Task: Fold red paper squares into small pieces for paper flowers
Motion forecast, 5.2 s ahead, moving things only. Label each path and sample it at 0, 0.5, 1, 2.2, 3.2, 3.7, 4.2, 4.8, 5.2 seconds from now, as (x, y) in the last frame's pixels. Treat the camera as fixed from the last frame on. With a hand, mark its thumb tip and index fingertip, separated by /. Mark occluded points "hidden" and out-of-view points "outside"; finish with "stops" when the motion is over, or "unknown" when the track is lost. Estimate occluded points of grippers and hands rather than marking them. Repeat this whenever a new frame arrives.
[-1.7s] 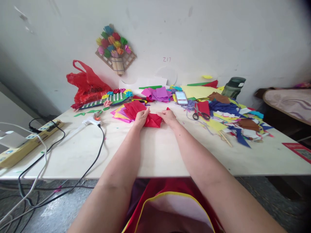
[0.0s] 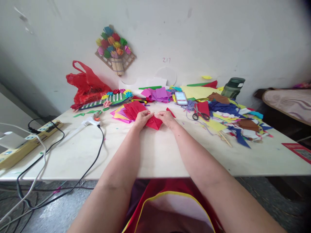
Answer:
left hand: (155, 114)/(151, 117) (153, 111)/(150, 118) (149, 109)/(145, 116) (152, 114)/(149, 117) (152, 112)/(149, 114) (153, 112)/(150, 115) stops

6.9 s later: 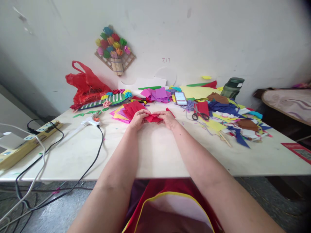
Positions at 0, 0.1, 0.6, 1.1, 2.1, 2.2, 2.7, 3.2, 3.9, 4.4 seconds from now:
left hand: (149, 115)/(149, 113) (148, 115)/(149, 113) (150, 116)/(149, 112) (150, 116)/(151, 112) (153, 118)/(153, 113) (152, 115)/(153, 114) (152, 115)/(149, 119) (154, 116)/(150, 119) (155, 116)/(152, 118) (153, 112)/(150, 114)
right hand: (157, 117)/(152, 113) (158, 117)/(152, 114) (160, 111)/(154, 113) (156, 115)/(159, 117) (154, 116)/(157, 119) (154, 116)/(158, 119) (155, 117)/(158, 119) (154, 117)/(157, 120) (156, 114)/(159, 116) (159, 108)/(158, 114)

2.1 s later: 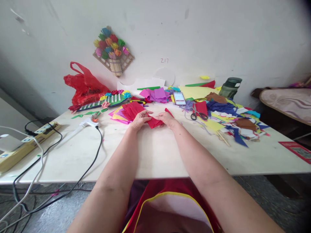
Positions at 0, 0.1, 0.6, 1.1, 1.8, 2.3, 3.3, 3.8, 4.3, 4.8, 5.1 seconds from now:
red paper square: (155, 122) (154, 122) (154, 122) (154, 123) (154, 120) (150, 114) (152, 116) (153, 119) (152, 116) stops
left hand: (152, 118)/(152, 113) (150, 115)/(152, 114) (151, 116)/(148, 119) (152, 116)/(149, 120) (153, 116)/(151, 118) (152, 112)/(149, 114) (149, 110)/(148, 112) (153, 116)/(150, 118) (152, 113)/(149, 115) (152, 117)/(150, 116) (151, 117)/(149, 115)
right hand: (153, 116)/(156, 120) (153, 117)/(157, 120) (154, 118)/(157, 119) (153, 118)/(156, 120) (155, 114)/(157, 117) (157, 109)/(157, 115) (151, 114)/(152, 116) (152, 118)/(154, 118) stops

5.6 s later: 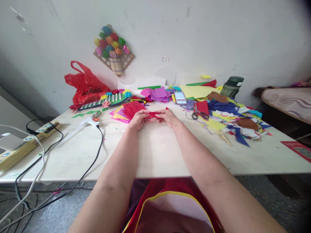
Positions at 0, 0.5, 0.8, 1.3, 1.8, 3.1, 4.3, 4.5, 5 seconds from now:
right hand: (155, 115)/(153, 113) (159, 116)/(154, 114) (160, 111)/(155, 113) (155, 114)/(157, 118) (154, 115)/(157, 119) (158, 109)/(156, 116) (155, 116)/(157, 116) (155, 116)/(156, 115) (156, 115)/(154, 113)

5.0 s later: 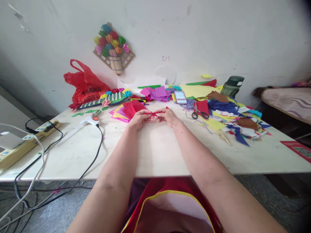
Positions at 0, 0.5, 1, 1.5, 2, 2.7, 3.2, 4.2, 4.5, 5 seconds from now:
left hand: (151, 116)/(150, 113) (149, 116)/(150, 113) (150, 116)/(151, 113) (151, 117)/(153, 113) (153, 112)/(150, 118) (148, 111)/(148, 116) (147, 115)/(148, 113) (145, 113)/(147, 112) (150, 111)/(148, 118) (152, 113)/(149, 117)
right hand: (156, 114)/(154, 112) (159, 115)/(156, 114) (156, 113)/(156, 115) (154, 115)/(159, 119) (155, 116)/(158, 119) (157, 116)/(160, 118) (157, 115)/(161, 118) (157, 114)/(160, 118) (156, 115)/(160, 118) (155, 115)/(158, 118)

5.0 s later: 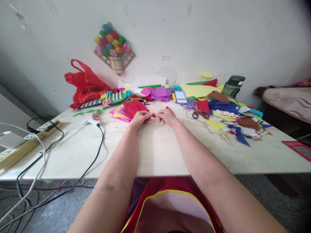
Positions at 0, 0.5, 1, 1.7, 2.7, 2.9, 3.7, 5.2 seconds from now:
left hand: (152, 113)/(150, 117) (151, 114)/(148, 117) (150, 114)/(148, 118) (154, 116)/(151, 119) (153, 113)/(147, 117) (154, 113)/(150, 117) (153, 112)/(151, 116) (136, 113)/(137, 109)

